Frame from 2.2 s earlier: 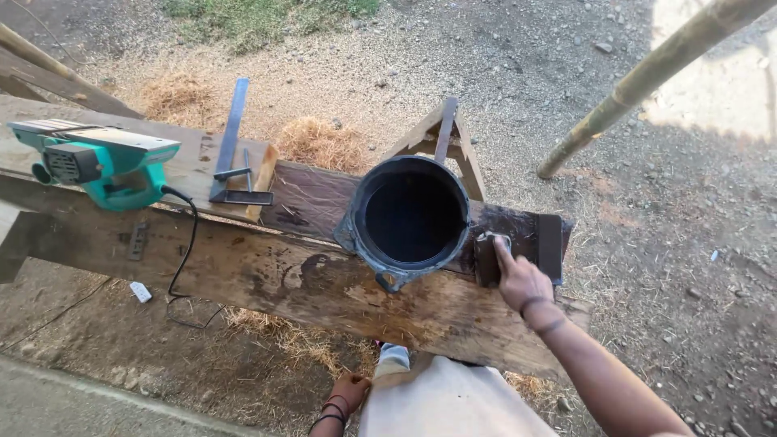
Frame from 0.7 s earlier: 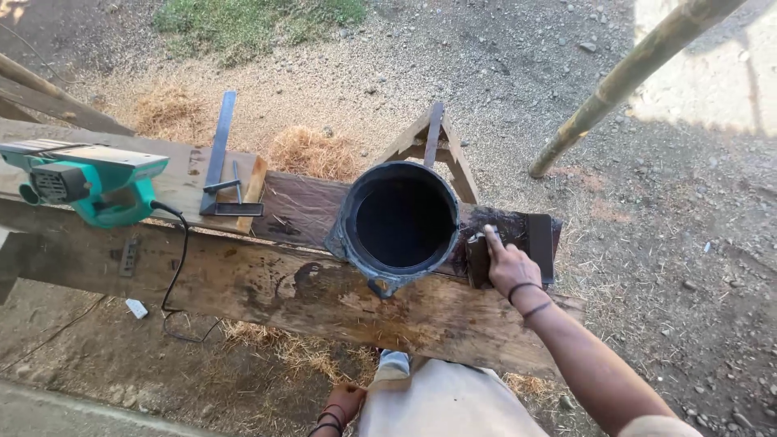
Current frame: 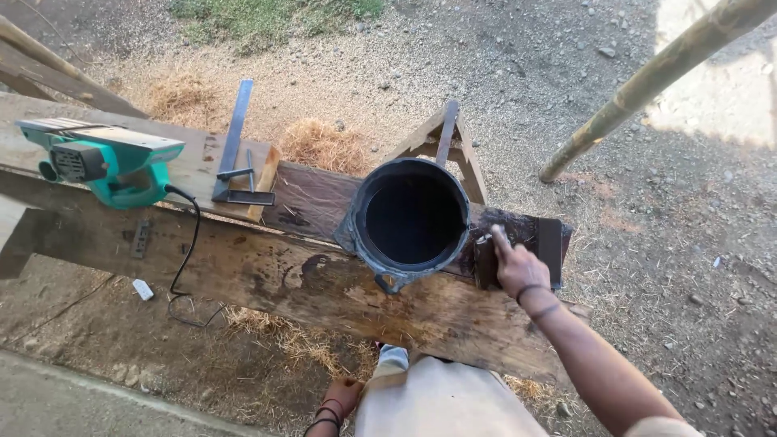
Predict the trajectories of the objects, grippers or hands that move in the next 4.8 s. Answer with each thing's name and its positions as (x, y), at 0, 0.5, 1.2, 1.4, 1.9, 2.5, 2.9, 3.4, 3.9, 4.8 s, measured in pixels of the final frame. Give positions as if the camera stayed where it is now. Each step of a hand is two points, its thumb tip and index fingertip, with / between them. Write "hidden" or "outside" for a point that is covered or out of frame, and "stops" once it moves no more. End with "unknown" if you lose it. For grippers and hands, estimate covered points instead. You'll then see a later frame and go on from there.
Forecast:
slotted metal planer blade: (499, 239) (496, 241) (498, 242) (497, 264) (497, 250) (501, 257) (503, 245) (493, 247) (499, 249) (496, 279)
right hand: (499, 257)/(493, 231) (495, 252)/(490, 225) (496, 255)/(489, 230) (501, 283)/(490, 258) (495, 263)/(490, 238) (497, 277)/(495, 249) (501, 262)/(494, 237) (493, 255)/(487, 231) (496, 263)/(490, 241) (500, 287)/(490, 262)

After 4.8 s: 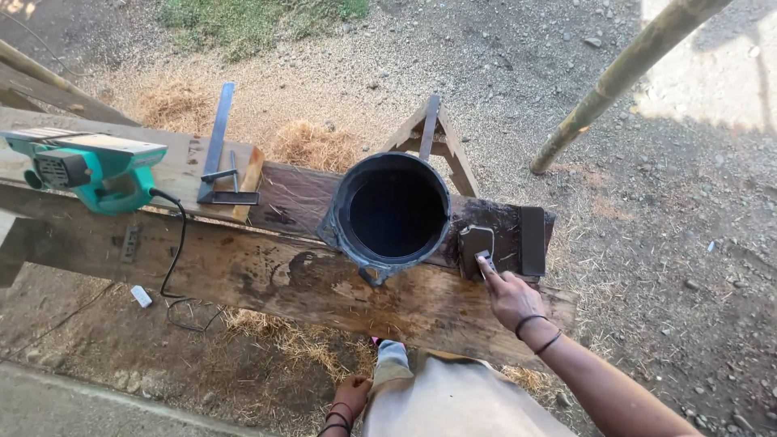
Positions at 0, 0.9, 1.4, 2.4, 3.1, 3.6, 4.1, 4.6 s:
slotted metal planer blade: (487, 268) (485, 241) (487, 254) (486, 229) (489, 242) (486, 244) (488, 274) (487, 247)
right hand: (490, 276)/(480, 252) (485, 257)/(479, 234) (485, 264)/(481, 239) (484, 244)/(480, 221) (489, 259)/(483, 234) (484, 254)/(480, 228) (485, 285)/(482, 258) (486, 261)/(481, 236)

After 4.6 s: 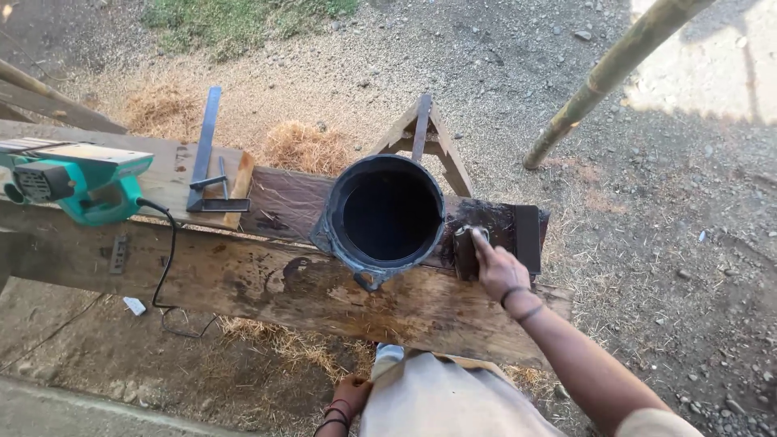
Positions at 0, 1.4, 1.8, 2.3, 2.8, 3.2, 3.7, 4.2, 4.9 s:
slotted metal planer blade: (480, 244) (456, 297) (408, 325) (374, 225) (429, 213) (469, 282) (480, 245) (473, 284) (476, 264)
left hand: (372, 378)/(367, 378) (447, 305)/(438, 267) (400, 335)/(395, 292) (338, 376)/(319, 346) (340, 400)/(330, 400) (361, 368)/(350, 361) (358, 393)/(347, 392) (371, 374)/(360, 370) (364, 386)/(354, 387)
right hand: (479, 258)/(473, 233) (460, 307)/(460, 297) (427, 326)/(406, 315) (378, 243)/(373, 206) (423, 236)/(432, 202) (460, 303)/(474, 278) (468, 261)/(486, 242) (464, 305)/(476, 278) (466, 279)/(483, 257)

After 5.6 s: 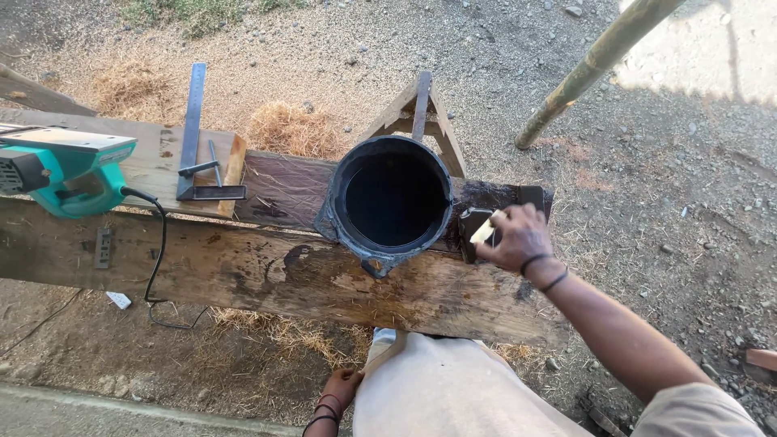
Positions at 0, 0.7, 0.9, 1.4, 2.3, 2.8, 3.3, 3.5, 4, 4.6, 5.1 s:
slotted metal planer blade: (486, 229) (493, 196) (449, 264) (432, 317) (431, 320) (431, 320) (433, 324) stops
left hand: (365, 370)/(354, 370) (374, 372)/(374, 369) (403, 305)/(418, 293) (416, 310)/(432, 301) (417, 314)/(432, 303) (417, 314)/(429, 304) (418, 318)/(434, 307) (422, 323)/(435, 314) stops
right hand: (480, 242)/(498, 226) (482, 215)/(505, 192) (443, 295)/(479, 229) (445, 398)/(458, 262) (437, 365)/(444, 260) (440, 360)/(443, 254) (446, 345)/(444, 249) (443, 334)/(446, 250) (447, 317)/(442, 250) (456, 304)/(441, 251) (455, 295)/(440, 251)

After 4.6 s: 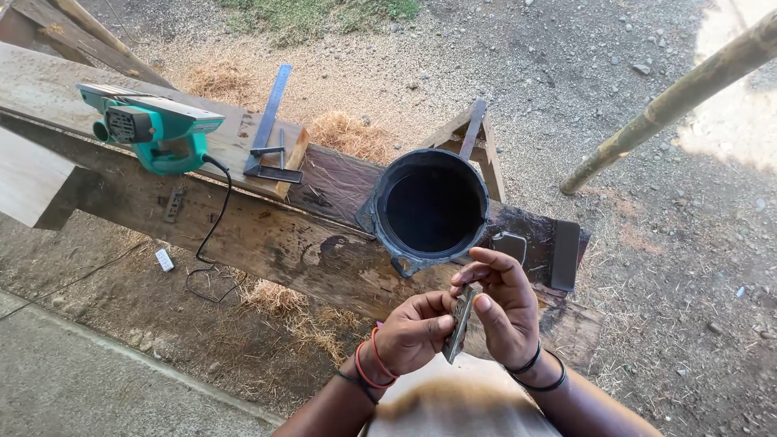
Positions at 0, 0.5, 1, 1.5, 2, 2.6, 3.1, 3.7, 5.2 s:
slotted metal planer blade: (459, 323) (459, 321) (455, 311) (454, 308) (439, 300) (430, 211) (437, 199) (510, 295) (534, 240)
left hand: (446, 318)/(457, 313) (447, 315)/(458, 311) (443, 307)/(456, 300) (441, 304)/(453, 297) (429, 300)/(451, 291) (395, 326)/(405, 325) (356, 386)/(351, 390) (389, 345)/(384, 345) (379, 367)/(373, 369)
right hand: (481, 298)/(475, 251) (482, 291)/(474, 252) (461, 318)/(473, 251) (454, 330)/(472, 254) (433, 345)/(453, 252) (425, 232)/(432, 189) (430, 222)/(445, 177) (498, 309)/(529, 286) (519, 249)/(553, 237)

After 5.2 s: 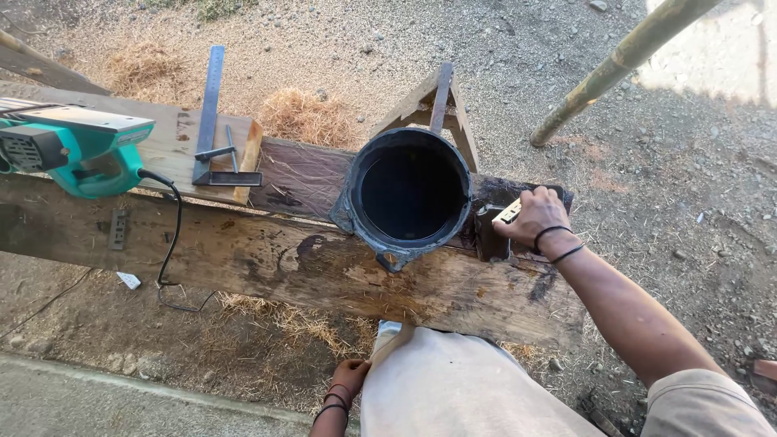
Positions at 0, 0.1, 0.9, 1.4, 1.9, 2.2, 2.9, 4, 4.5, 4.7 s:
slotted metal planer blade: (509, 212) (505, 219) (501, 232) (501, 226) (516, 228) (497, 254) (490, 240) (495, 228) (497, 218) (496, 242)
right hand: (496, 224)/(527, 206) (494, 233)/(524, 219) (490, 246)/(522, 228) (491, 238)/(520, 221) (501, 214)/(532, 238) (492, 226)/(514, 268) (495, 252)/(489, 221) (504, 242)/(492, 214) (496, 229)/(494, 200) (502, 256)/(493, 226)

